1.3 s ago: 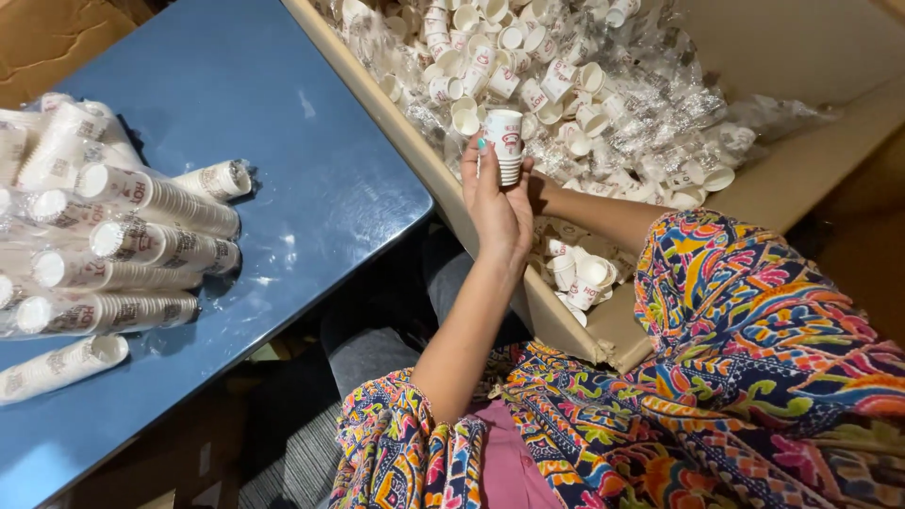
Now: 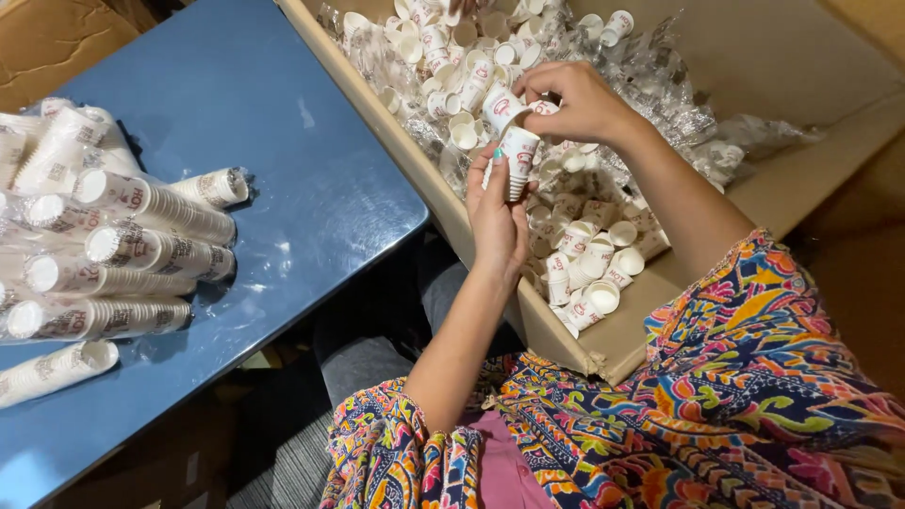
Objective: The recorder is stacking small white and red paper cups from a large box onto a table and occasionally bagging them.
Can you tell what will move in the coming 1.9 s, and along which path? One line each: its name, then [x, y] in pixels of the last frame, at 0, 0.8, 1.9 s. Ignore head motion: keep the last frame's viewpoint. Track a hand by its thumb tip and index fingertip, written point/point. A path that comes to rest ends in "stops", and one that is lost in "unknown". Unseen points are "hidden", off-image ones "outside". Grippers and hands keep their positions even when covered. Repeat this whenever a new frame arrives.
short stack of white and red paper cups: [516, 161] [518, 162] [534, 160]
white and red paper cup: [502, 107] [511, 131] hidden
white and red paper cup: [544, 110] [560, 146] hidden
left hand: [495, 159]/[494, 144] [501, 158]/[494, 140] [536, 158]/[537, 137]
right hand: [531, 121]/[544, 113] [559, 157]/[546, 133] [560, 42]/[519, 70]

